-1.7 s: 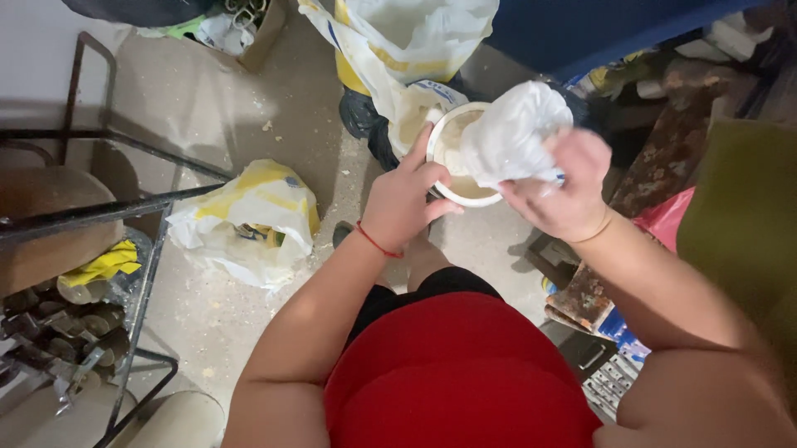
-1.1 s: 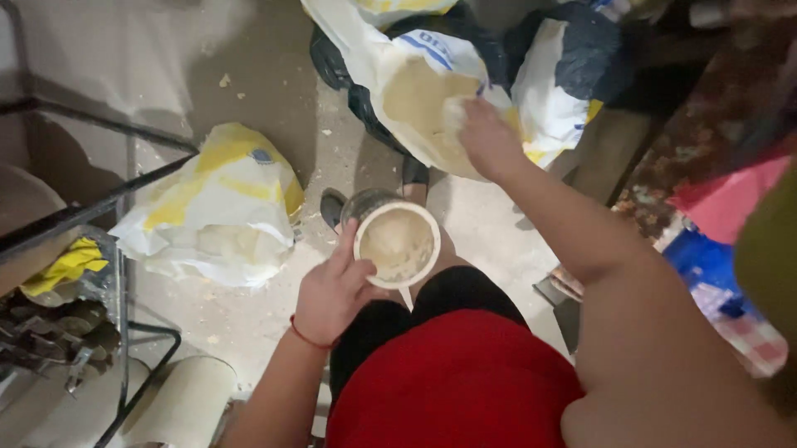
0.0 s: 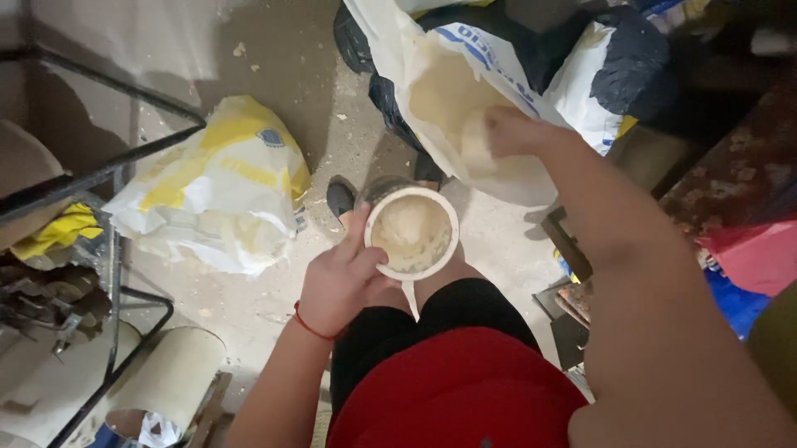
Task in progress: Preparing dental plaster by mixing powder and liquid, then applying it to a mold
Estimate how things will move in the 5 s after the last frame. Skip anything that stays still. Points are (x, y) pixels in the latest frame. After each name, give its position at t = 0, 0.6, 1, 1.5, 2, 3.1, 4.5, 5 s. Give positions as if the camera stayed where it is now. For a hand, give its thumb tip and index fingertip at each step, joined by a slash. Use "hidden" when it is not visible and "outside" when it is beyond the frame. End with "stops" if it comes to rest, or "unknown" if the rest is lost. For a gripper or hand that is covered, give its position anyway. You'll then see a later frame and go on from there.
tall plaster jar with white rim: (408, 230) (401, 157) (472, 190) (528, 278) (483, 252) (220, 445) outside outside
clear plastic scoop cup: (481, 139) (507, 123) (523, 183) (598, 264) (694, 281) (494, 126) hidden hidden
left hand: (397, 277)/(378, 261) (390, 206)/(371, 191) (465, 254)/(441, 222) (510, 354)/(479, 309) (447, 316)/(417, 284) outside outside outside
right hand: (488, 139)/(490, 133) (523, 136)/(547, 123) (505, 229)/(535, 233) (574, 337)/(570, 348) (596, 364)/(692, 363) (498, 146)/(516, 122) outside outside

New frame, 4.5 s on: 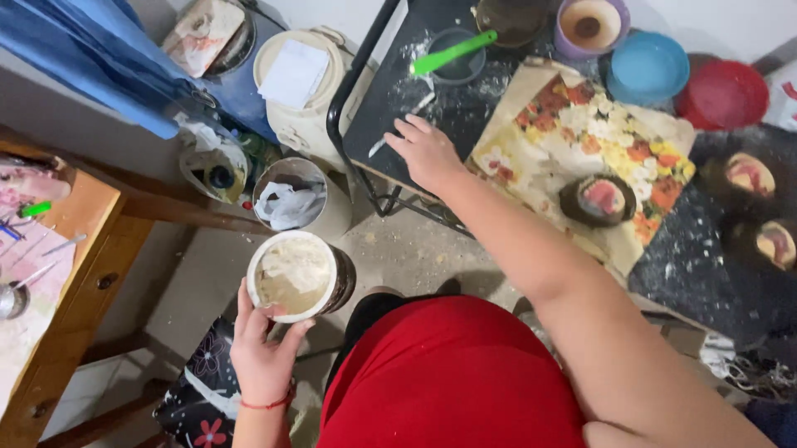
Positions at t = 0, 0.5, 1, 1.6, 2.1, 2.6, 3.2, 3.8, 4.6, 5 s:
tall plaster jar with white rim: (300, 276) (298, 177) (324, 91) (378, 88) (381, 84) (385, 80) (383, 75) (381, 75) (394, 108) (401, 110)
green-handled spatula: (451, 53) (451, 53) (444, 56) (450, 85) (733, 442) outside (441, 159) (498, 150) (429, 122) (454, 129)
small grey mixing bowl: (456, 57) (456, 57) (456, 47) (465, 57) (716, 375) outside (445, 135) (443, 86) stops
thin metal knife tool: (396, 128) (428, 109) (460, 90) stops
left hand: (307, 322)/(282, 314) (294, 222)/(273, 208) (302, 130)/(288, 104) (344, 119)/(339, 89) unknown
right hand: (414, 151)/(389, 137) (463, 112)/(457, 102) (465, 34)/(464, 19) (462, 107)/(470, 87) (719, 424)/(689, 412) outside (449, 186)/(449, 165) (490, 181)/(508, 156) (421, 114)/(423, 107) (466, 109)/(461, 113)

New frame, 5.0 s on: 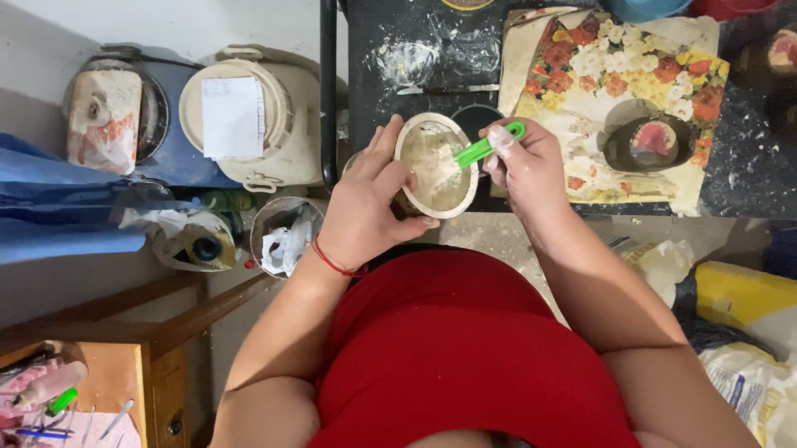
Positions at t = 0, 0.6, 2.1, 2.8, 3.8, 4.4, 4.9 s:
green-handled spatula: (479, 149) (562, 122) (507, 139) (514, 145) (516, 137) (522, 142) (474, 161)
left hand: (433, 219)/(411, 187) (417, 209)/(388, 184) (438, 220)/(414, 189) (430, 218)/(401, 189) (433, 224)/(408, 191) (428, 219)/(398, 191) (433, 225)/(410, 195)
right hand: (492, 128)/(485, 133) (603, 96)/(595, 103) (535, 118)/(529, 120) (534, 161)/(521, 141) (553, 110)/(548, 116) (540, 152)/(519, 134) (481, 145)/(477, 146)

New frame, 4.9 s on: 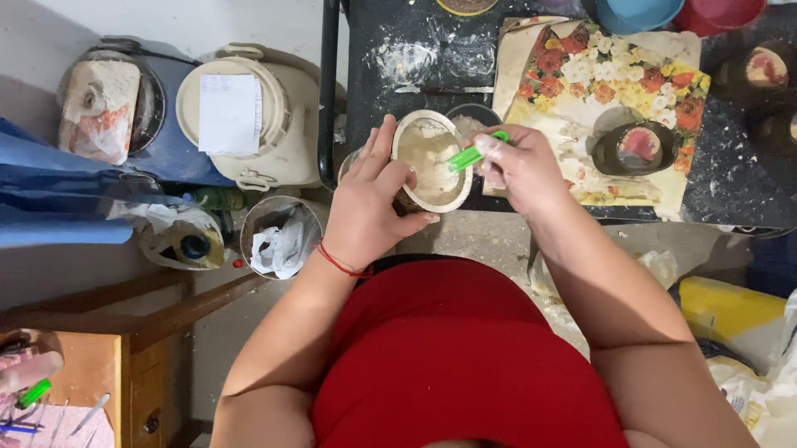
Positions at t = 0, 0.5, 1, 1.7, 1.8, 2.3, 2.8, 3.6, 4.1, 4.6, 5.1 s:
tall plaster jar with white rim: (428, 163) (427, 159) (405, 158) (412, 160) (410, 162) (427, 165) (423, 158) outside outside outside outside
green-handled spatula: (471, 156) (516, 126) (504, 132) (519, 132) (541, 118) (477, 146) (539, 119) (503, 158) stops
blue plastic bowl: (639, 12) (639, 12) (639, 12) (639, 12) (639, 12) (639, 12) (639, 12) (639, 12) (639, 12) outside (567, 106)
left hand: (429, 216)/(408, 184) (427, 212)/(403, 181) (406, 208)/(382, 179) (410, 210)/(386, 183) (410, 213)/(385, 184) (431, 219)/(408, 185) (429, 212)/(402, 178) outside outside (434, 159)/(431, 141) (429, 148)/(427, 125)
right hand: (478, 139)/(474, 141) (553, 102)/(549, 104) (519, 130)/(501, 119) (532, 129)/(523, 119) (563, 117)/(557, 106) (495, 132)/(492, 127) (585, 103)/(581, 105) (572, 123)/(567, 109) (618, 46)/(638, 18) (639, 38)/(657, 26) (572, 151)/(586, 139)

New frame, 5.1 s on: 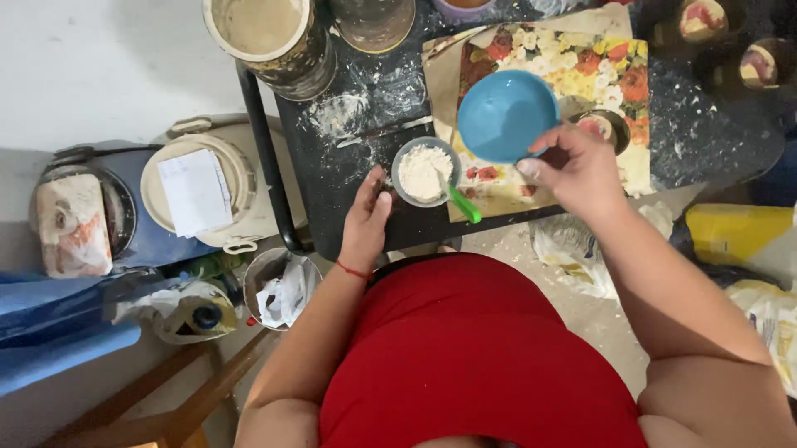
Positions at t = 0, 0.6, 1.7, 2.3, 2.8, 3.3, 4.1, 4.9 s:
green-handled spatula: (457, 199) (457, 199) (457, 199) (457, 199) (457, 199) (456, 182) (442, 169) (439, 181)
blue plastic bowl: (508, 117) (489, 147) (489, 139) outside outside stops
left hand: (386, 197)/(378, 173) (401, 235)/(396, 203) (401, 239)/(400, 214) (386, 240)/(391, 229) (385, 236)/(390, 224) (423, 215)/(384, 145) (429, 211)/(404, 141) (426, 205)/(408, 153)
right hand: (523, 167)/(533, 152) (505, 195)/(508, 181) (513, 184)/(514, 167) (559, 31)/(577, 25) (553, 36)/(562, 15) (451, 196)/(443, 176) (436, 175)/(424, 169) (434, 185)/(420, 180)

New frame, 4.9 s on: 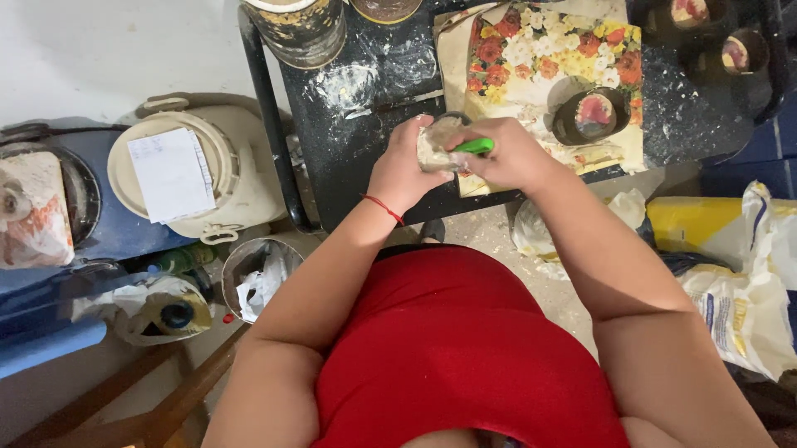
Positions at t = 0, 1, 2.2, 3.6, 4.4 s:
green-handled spatula: (466, 147) (466, 152) (473, 161) stops
blue plastic bowl: outside outside outside (513, 104) (522, 89)
left hand: (449, 173)/(431, 120) (449, 173)/(429, 119) (425, 214)/(392, 148) (427, 232)/(417, 186) (423, 229)/(412, 185)
right hand: (461, 151)/(447, 146) (456, 161)/(449, 152) (563, 5)/outside (527, 150)/(532, 133) (530, 139)/(542, 121)

